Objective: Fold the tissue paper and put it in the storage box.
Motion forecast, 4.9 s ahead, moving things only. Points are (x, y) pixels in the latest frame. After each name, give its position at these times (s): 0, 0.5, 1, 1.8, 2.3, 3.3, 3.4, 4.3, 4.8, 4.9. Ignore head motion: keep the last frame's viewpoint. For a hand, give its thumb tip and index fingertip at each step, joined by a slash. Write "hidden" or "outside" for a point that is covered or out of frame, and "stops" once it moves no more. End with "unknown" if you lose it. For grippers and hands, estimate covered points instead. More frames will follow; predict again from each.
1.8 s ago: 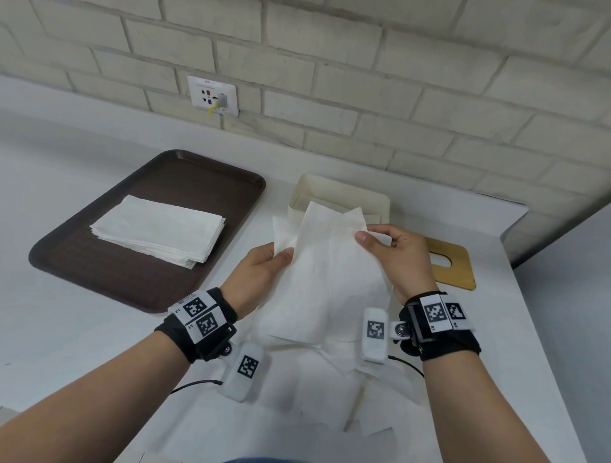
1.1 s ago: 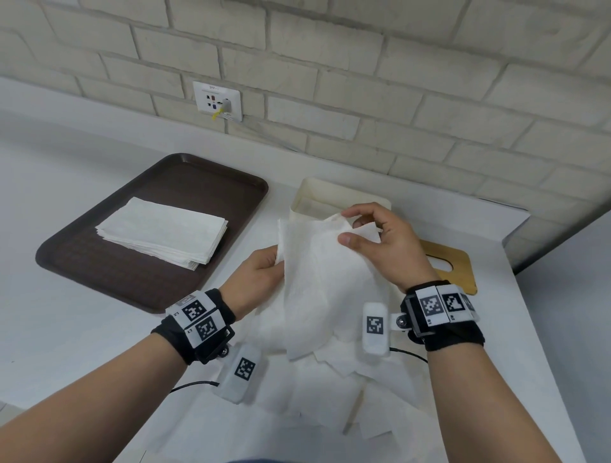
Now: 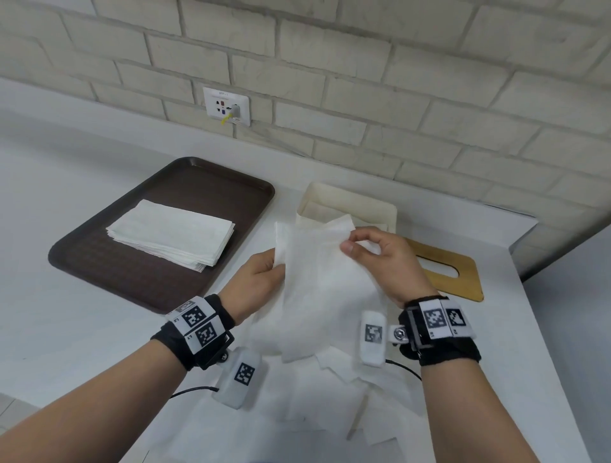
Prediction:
white tissue paper bunch: (317, 286) (312, 251) (316, 264) (323, 293) (321, 294) (337, 282) (336, 281) (319, 280) (303, 261) (296, 263)
left hand: (292, 265)/(302, 268) (277, 239)/(289, 231) (284, 248)/(293, 242) (294, 245)/(314, 236) (296, 237)/(312, 240) (317, 248)/(328, 242) (314, 246)/(325, 242) (302, 220)/(334, 234) (289, 229)/(307, 220) (283, 223)/(301, 212)
right hand: (344, 243)/(345, 243) (370, 258)/(364, 261) (340, 246)/(341, 249) (346, 262)/(349, 262) (349, 262)/(353, 264) (358, 234)/(361, 235) (366, 236)/(368, 238) (344, 215)/(345, 217) (307, 266)/(335, 241) (298, 280)/(305, 256)

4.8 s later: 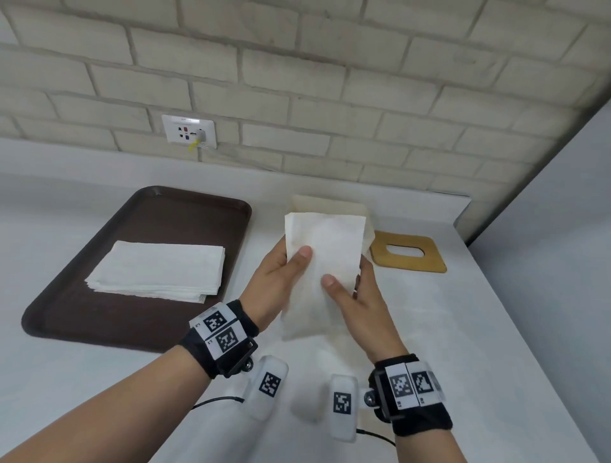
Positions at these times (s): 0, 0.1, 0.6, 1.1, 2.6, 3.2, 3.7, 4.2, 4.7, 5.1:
white tissue paper bunch: (322, 272) (315, 275) (319, 284) (347, 283) (365, 282) (434, 263) (402, 218) (359, 184) (328, 219) (319, 215)
white tissue paper bunch: hidden hidden hidden hidden hidden (333, 287) (333, 287) (332, 284) (325, 270) (329, 276)
left hand: (306, 247)/(316, 235) (300, 242)/(309, 229) (305, 257)/(317, 248) (328, 256)/(340, 254) (331, 269)/(335, 270) (318, 266)/(290, 255) (326, 270)/(304, 258) (320, 259)/(317, 254) (311, 248)/(311, 237) (318, 245)/(317, 243)
right hand: (327, 276)/(343, 249) (320, 290)/(319, 267) (322, 306)/(336, 282) (346, 312)/(349, 312) (375, 292)/(382, 282) (443, 270)/(449, 263) (410, 222)/(415, 211) (369, 170)/(370, 159) (330, 209)/(326, 200) (329, 204)/(322, 198)

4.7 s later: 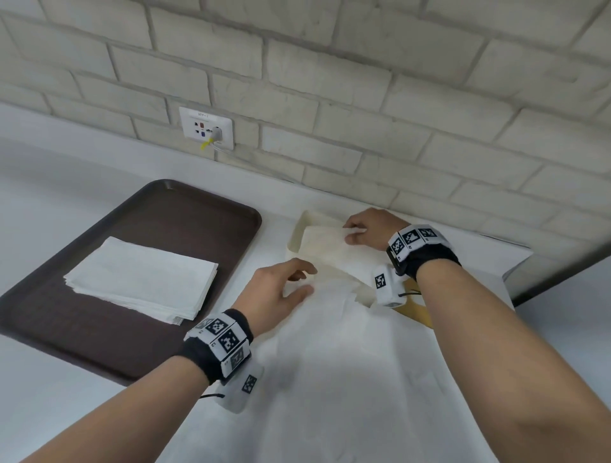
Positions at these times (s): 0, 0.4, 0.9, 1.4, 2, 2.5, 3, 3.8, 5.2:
white tissue paper bunch: (342, 250) (334, 244) (335, 243) (332, 249) (334, 252) (326, 250) (340, 249) stops
white tissue paper bunch: (320, 320) (324, 328) (320, 294) (328, 333) (323, 343) (320, 346) (302, 310) (322, 347) (295, 351)
left hand: (309, 288)/(313, 274) (318, 287)/(319, 283) (311, 258)/(314, 252) (321, 279)/(318, 274) (318, 303)/(316, 304) (316, 305)/(314, 306) (296, 268)/(293, 260) (315, 305)/(304, 309) (279, 307)/(287, 312)
right hand: (345, 240)/(344, 228) (347, 233)/(340, 224) (353, 246)/(343, 232) (358, 254)/(348, 244) (365, 252)/(346, 239) (337, 263)/(335, 269) (373, 256)/(346, 246) (341, 341)/(346, 326) (339, 352)/(333, 350)

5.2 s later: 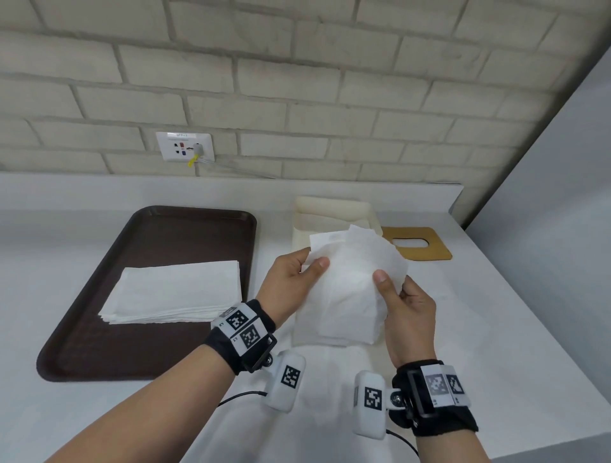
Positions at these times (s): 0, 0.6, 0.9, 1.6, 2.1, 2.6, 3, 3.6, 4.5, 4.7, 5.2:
white tissue paper bunch: (348, 286) (393, 272) (355, 284) (344, 281) (350, 299) (362, 282) (351, 282) (323, 276) (351, 297) (348, 298) (370, 269)
left hand: (327, 258)/(330, 263) (306, 242)/(309, 233) (319, 247)/(332, 247) (310, 239)/(330, 244) (323, 246)/(346, 251) (350, 258)/(355, 253) (335, 255)/(343, 247) (304, 246)/(314, 241) (320, 253)/(335, 256) (334, 267)/(331, 259) (322, 258)/(332, 251)
right hand: (380, 274)/(375, 275) (425, 259)/(422, 251) (369, 255)/(370, 251) (381, 256)/(378, 259) (356, 270)/(376, 299) (449, 304)/(455, 304) (460, 327)/(465, 321) (454, 279)/(448, 269) (356, 244)/(365, 240) (362, 238)/(366, 239) (405, 252)/(398, 233)

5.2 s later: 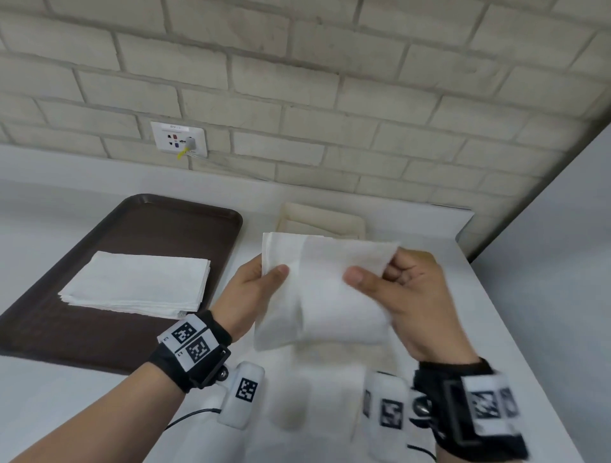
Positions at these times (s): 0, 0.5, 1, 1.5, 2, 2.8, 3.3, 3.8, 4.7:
white tissue paper bunch: (323, 291) (300, 300) (310, 282) (329, 296) (332, 288) (334, 320) (328, 328) (340, 304) (326, 218)
left hand: (283, 270)/(295, 264) (294, 271)/(298, 261) (293, 247)/(303, 247) (320, 282)/(325, 275) (321, 286)/(329, 283) (313, 313)/(318, 307) (297, 317)/(301, 306) (317, 296)/(324, 295) (296, 300)/(281, 283)
right hand: (348, 279)/(348, 256) (308, 266)/(330, 251) (312, 343)/(303, 338) (332, 304)/(346, 287) (333, 311)/(342, 305) (362, 325)/(354, 312) (353, 343)/(348, 338) (348, 316)/(365, 290) (340, 207)/(336, 201)

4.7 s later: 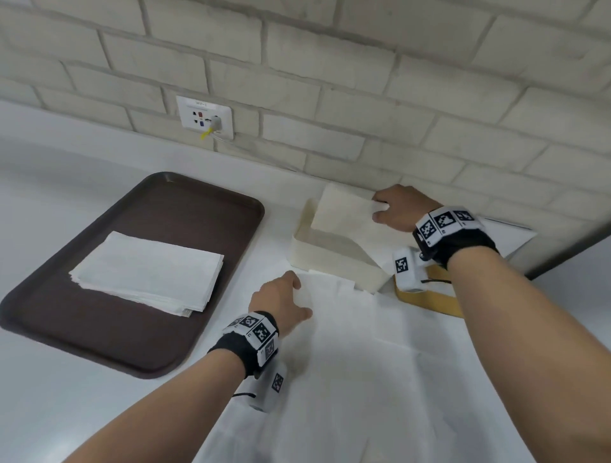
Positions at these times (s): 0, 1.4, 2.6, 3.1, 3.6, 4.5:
white tissue paper bunch: (355, 224) (343, 232) (342, 237) (340, 240) (344, 240) hidden
white tissue paper bunch: (334, 325) (353, 296) (322, 345) (325, 349) (326, 351) (321, 303)
left hand: (310, 311)/(297, 288) (311, 257)/(333, 249) (312, 297)/(310, 302) (316, 300)/(317, 303) (318, 302)/(318, 304) (297, 242)/(297, 240)
right hand: (374, 214)/(370, 205) (361, 227)/(356, 221) (359, 229)/(352, 221) (366, 241)/(349, 221) (381, 233)/(363, 217) (383, 252)/(373, 222)

